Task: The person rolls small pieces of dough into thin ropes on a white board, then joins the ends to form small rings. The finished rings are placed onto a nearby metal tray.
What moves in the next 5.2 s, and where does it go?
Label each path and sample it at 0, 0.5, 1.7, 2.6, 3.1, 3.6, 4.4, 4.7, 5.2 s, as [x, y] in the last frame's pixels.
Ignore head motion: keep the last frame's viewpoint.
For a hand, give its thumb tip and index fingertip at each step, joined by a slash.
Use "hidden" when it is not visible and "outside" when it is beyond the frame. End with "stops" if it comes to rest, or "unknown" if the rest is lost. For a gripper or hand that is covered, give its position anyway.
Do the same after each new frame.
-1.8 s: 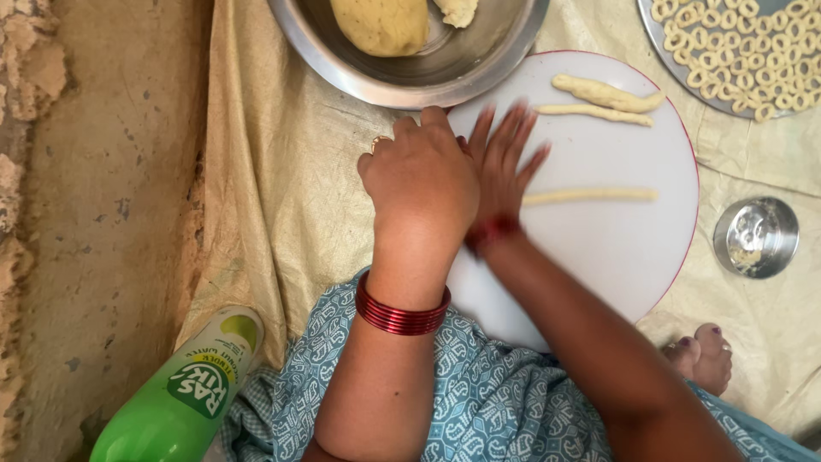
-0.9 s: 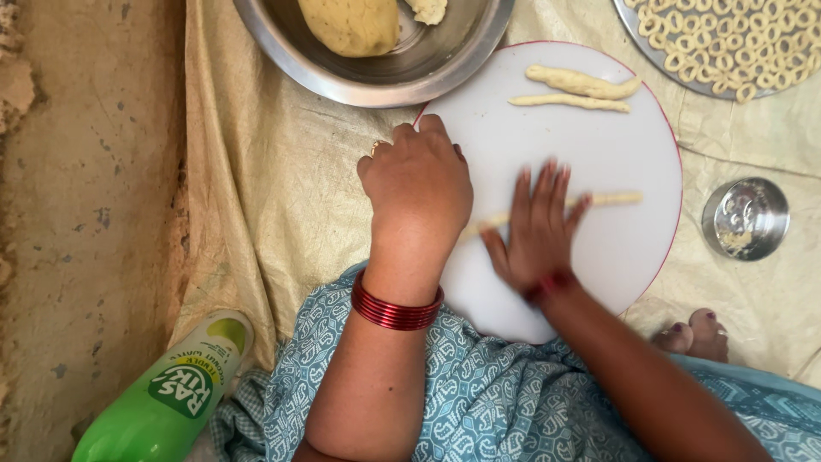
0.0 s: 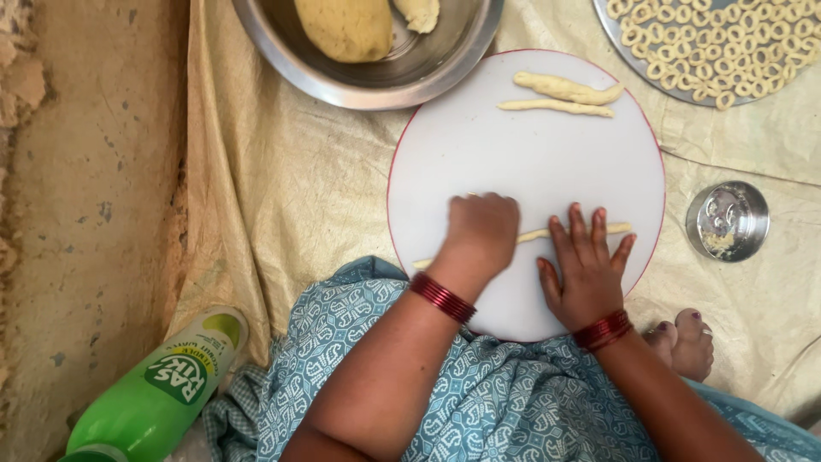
long thin dough rope: [526, 237] [465, 254] [497, 190] [506, 200] [508, 264] [508, 182] [521, 174] [507, 206] [504, 232]
medium-length dough strip: hidden [628, 194] [469, 105] stops
left hand: [501, 229]/[500, 222] [525, 234]/[527, 222] [478, 148]/[447, 138] [452, 140]/[414, 131] [444, 139]/[406, 132] [447, 140]/[405, 135] [439, 126]/[405, 132] [440, 136]/[403, 127] [452, 143]/[410, 130]
right hand: [540, 263]/[551, 222] [601, 182]/[605, 177] [512, 139]/[563, 90] [470, 142]/[516, 91] [480, 289]/[496, 238] [466, 133]/[506, 85] [457, 122]/[497, 71] [437, 195]/[467, 140] [528, 243]/[567, 201]

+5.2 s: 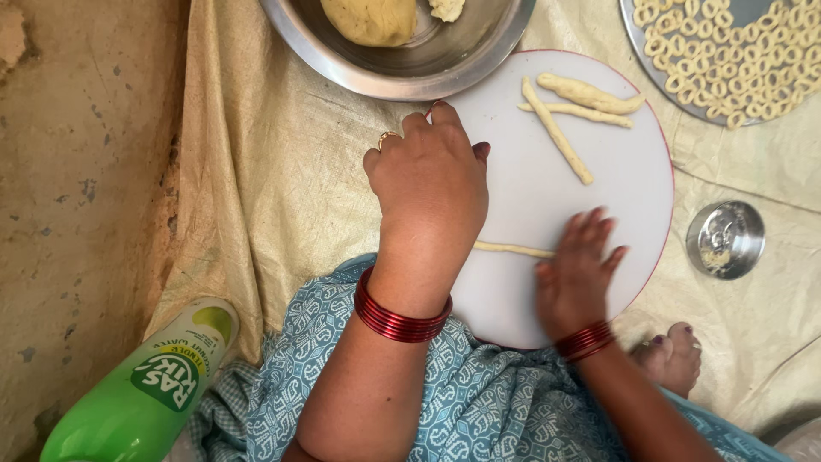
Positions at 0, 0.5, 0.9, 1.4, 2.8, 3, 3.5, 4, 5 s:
long thin dough rope: [529, 252] [545, 191] [518, 257] [535, 255] [526, 286] [521, 273] [554, 215] [530, 269] [527, 271]
medium-length dough strip: [555, 132] [555, 132] [555, 132] [593, 128] [581, 130] stops
left hand: [483, 151]/[437, 132] [487, 159]/[445, 139] [485, 155]/[443, 133] [486, 154]/[444, 134] [493, 160]/[452, 141] stops
right hand: [540, 257]/[581, 216] [531, 137]/[591, 92] [518, 263]/[535, 221] [640, 150]/[642, 139] [541, 275]/[579, 235] [535, 253]/[585, 220] [654, 115]/[718, 88] [531, 274]/[577, 235] [529, 279]/[563, 235]

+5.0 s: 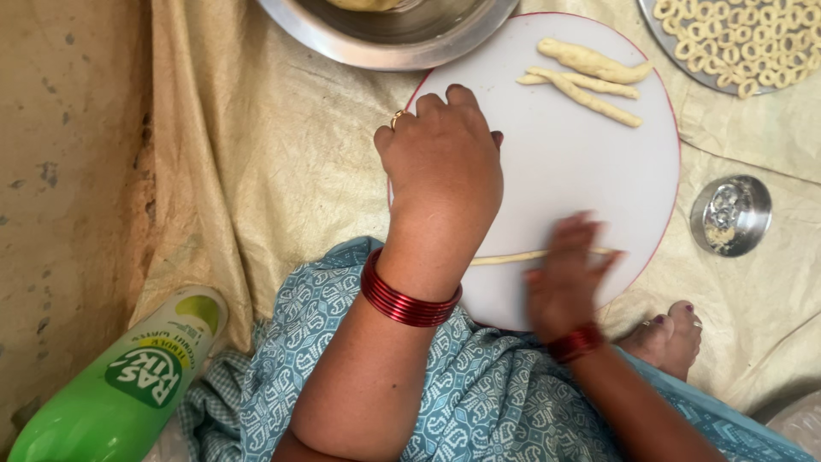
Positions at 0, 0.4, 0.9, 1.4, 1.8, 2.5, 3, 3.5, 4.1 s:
long thin dough rope: [532, 255] [546, 180] [542, 266] [553, 193] [541, 185] [537, 147] [519, 206] [524, 234] [534, 163]
left hand: [495, 141]/[451, 122] [490, 139]/[445, 117] [484, 135]/[435, 113] [457, 107]/[406, 88] [424, 94]/[367, 77] [416, 90]/[371, 88] [430, 100]/[375, 86] [448, 115]/[395, 97] [452, 120]/[401, 105]
right hand: [533, 263]/[568, 215] [517, 103]/[581, 54] [532, 264]/[563, 219] [478, 123]/[545, 69] [442, 197]/[461, 129] [447, 76]/[523, 24] [481, 204]/[510, 144] [517, 243]/[551, 195] [650, 94]/[713, 55]

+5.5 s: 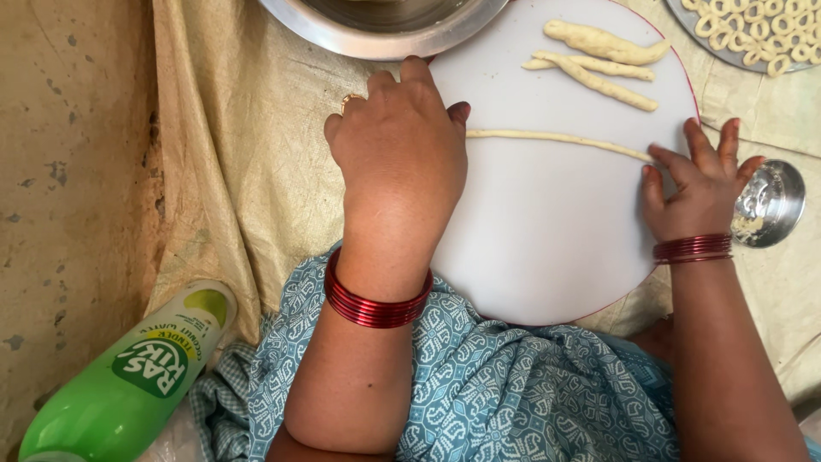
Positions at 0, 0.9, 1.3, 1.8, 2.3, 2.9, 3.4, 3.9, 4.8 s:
long thin dough rope: [558, 137] [567, 162] [535, 230] [536, 156] [541, 206] [511, 171] [519, 200] [499, 188] [543, 192]
left hand: [459, 111]/[409, 95] [461, 108]/[409, 94] [458, 100]/[404, 80] [456, 97]/[403, 86] [438, 88]/[383, 76] [420, 87]/[370, 69] [421, 81]/[373, 72] [431, 82]/[379, 76] [424, 89]/[384, 78]
right hand: [657, 175]/[654, 164] [536, 82]/[585, 25] [510, 256]/[534, 204] [513, 61]/outside [462, 232]/[481, 176] [439, 94]/[493, 31] [426, 203]/[461, 149] [550, 62]/[534, 56] [435, 149]/[472, 69]

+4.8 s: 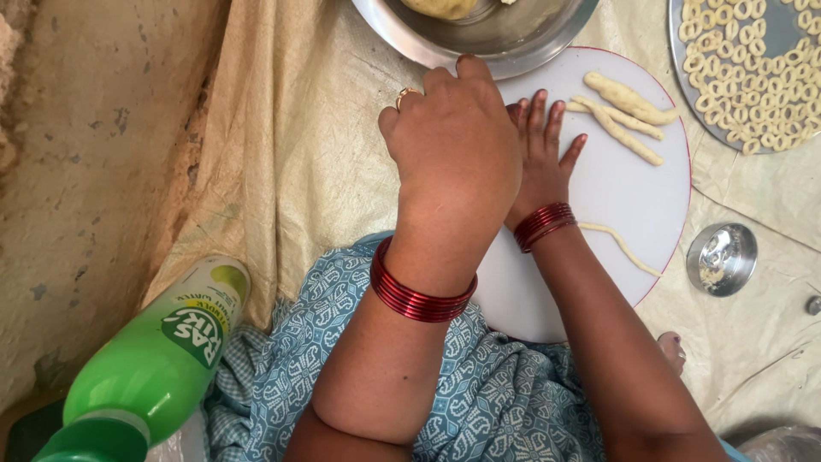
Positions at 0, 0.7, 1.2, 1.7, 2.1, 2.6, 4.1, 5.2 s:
long thin dough rope: [577, 225] [566, 227] [591, 177] [570, 217] [576, 199] [587, 213] [707, 346] outside
small dough piece: hidden hidden hidden hidden hidden hidden [533, 287] outside
left hand: [497, 107]/[463, 88] [513, 113]/[465, 93] [519, 119]/[475, 95] [517, 119]/[475, 97] [518, 126]/[477, 104] [494, 147]/[485, 122] [559, 270]/[557, 254] outside
right hand: [468, 161]/[519, 95] [482, 273]/[524, 225] [531, 152]/[579, 104] [514, 284]/[542, 231] [495, 187]/[538, 140] [497, 248]/[540, 205] [642, 343]/[638, 327] unknown

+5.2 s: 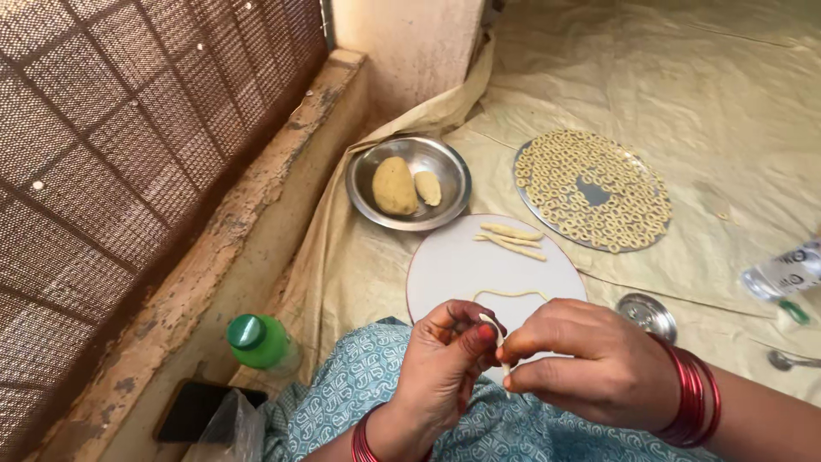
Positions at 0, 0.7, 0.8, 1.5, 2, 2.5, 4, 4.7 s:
small dough piece: [502, 346] [514, 342] [523, 348] [527, 342] [524, 331] [524, 327] stops
left hand: [484, 328]/[482, 321] [499, 350]/[493, 331] [509, 357]/[503, 338] [517, 354]/[521, 329] [510, 339]/[513, 325] [514, 335]/[521, 329] [504, 325]/[517, 328] [488, 309]/[514, 327]
right hand: [529, 391]/[517, 378] [542, 337]/[529, 317] [548, 344]/[535, 327] [541, 355]/[523, 338] [544, 339]/[531, 319] [545, 334]/[530, 316] [542, 324]/[525, 285] [542, 320]/[523, 284]

